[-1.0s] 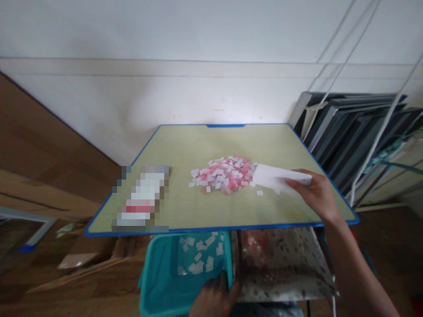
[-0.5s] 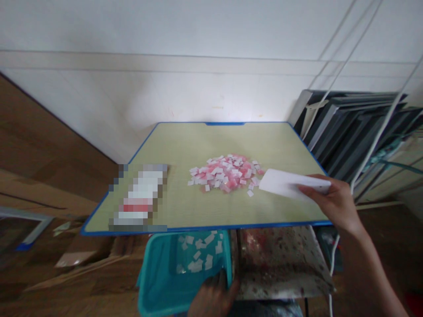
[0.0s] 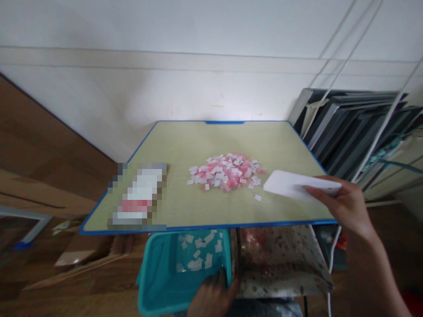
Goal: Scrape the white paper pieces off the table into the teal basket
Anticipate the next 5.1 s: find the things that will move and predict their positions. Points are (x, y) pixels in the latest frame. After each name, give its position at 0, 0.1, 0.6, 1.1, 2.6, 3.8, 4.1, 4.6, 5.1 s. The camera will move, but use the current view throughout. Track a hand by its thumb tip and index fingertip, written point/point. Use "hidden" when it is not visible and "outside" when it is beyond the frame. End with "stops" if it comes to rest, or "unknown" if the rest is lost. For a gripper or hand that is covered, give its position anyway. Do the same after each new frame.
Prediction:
white plastic scraper: (299, 187) (302, 187) (295, 198) (300, 187) (293, 166) (303, 180) (316, 184) (287, 167) (279, 176)
right hand: (309, 191)/(308, 185) (310, 192)/(309, 186) (305, 203)/(303, 197) (309, 190)/(308, 184) (298, 168)/(297, 165) (311, 183)/(313, 176) (322, 187)/(327, 183) (292, 169)/(298, 158) (285, 178)/(288, 168)

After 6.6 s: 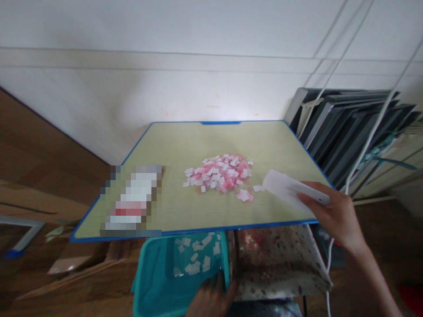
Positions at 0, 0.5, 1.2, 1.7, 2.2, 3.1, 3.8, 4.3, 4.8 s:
white plastic scraper: (295, 193) (305, 194) (298, 191) (285, 196) (292, 204) (295, 189) (295, 194) stops
right hand: (300, 196)/(296, 188) (311, 199)/(307, 190) (304, 197)/(300, 188) (293, 204)/(286, 200) (298, 208)/(291, 205) (301, 196)/(296, 188) (304, 202)/(299, 195) (298, 195)/(292, 187) (301, 201)/(296, 193)

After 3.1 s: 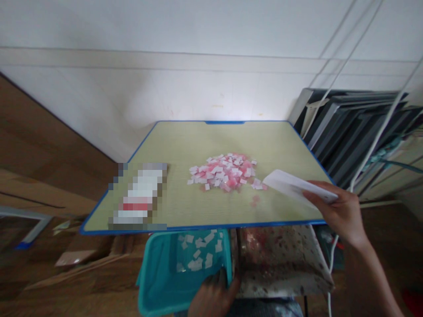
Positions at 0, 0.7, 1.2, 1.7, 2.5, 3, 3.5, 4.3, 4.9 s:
white plastic scraper: (298, 188) (298, 194) (295, 191) (296, 194) (301, 191) (301, 192) (305, 186) (299, 195) (303, 199)
right hand: (305, 196)/(300, 188) (307, 201)/(302, 195) (301, 195)/(296, 187) (305, 201)/(299, 193) (307, 193)/(304, 187) (308, 196)/(305, 188) (309, 191)/(307, 183) (305, 199)/(300, 191) (308, 201)/(303, 192)

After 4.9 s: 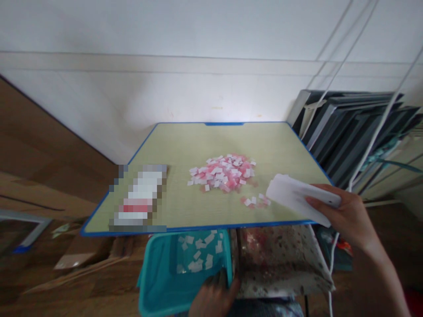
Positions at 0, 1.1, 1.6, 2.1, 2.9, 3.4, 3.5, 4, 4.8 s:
white plastic scraper: (301, 198) (305, 203) (315, 200) (301, 195) (300, 192) (290, 189) (286, 185) (291, 197) (296, 195)
right hand: (307, 201)/(302, 191) (313, 206)/(308, 197) (323, 205)/(320, 196) (307, 199)/(303, 191) (306, 195)/(302, 189) (296, 193)/(293, 187) (291, 187)/(288, 181) (298, 202)/(294, 195) (301, 198)/(297, 192)

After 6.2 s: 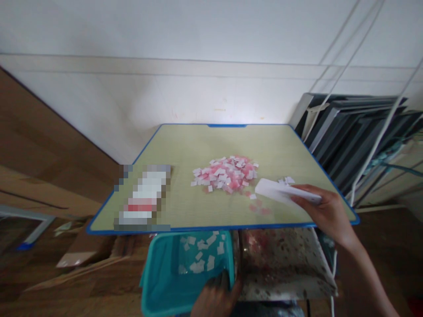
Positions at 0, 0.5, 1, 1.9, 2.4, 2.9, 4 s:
white plastic scraper: (286, 193) (291, 196) (293, 195) (300, 194) (281, 188) (282, 187) (266, 196)
right hand: (293, 197)/(288, 192) (300, 200)/(295, 194) (299, 198)/(295, 192) (307, 197)/(303, 191) (287, 191)/(282, 186) (288, 192)/(285, 187) (274, 194)/(272, 189)

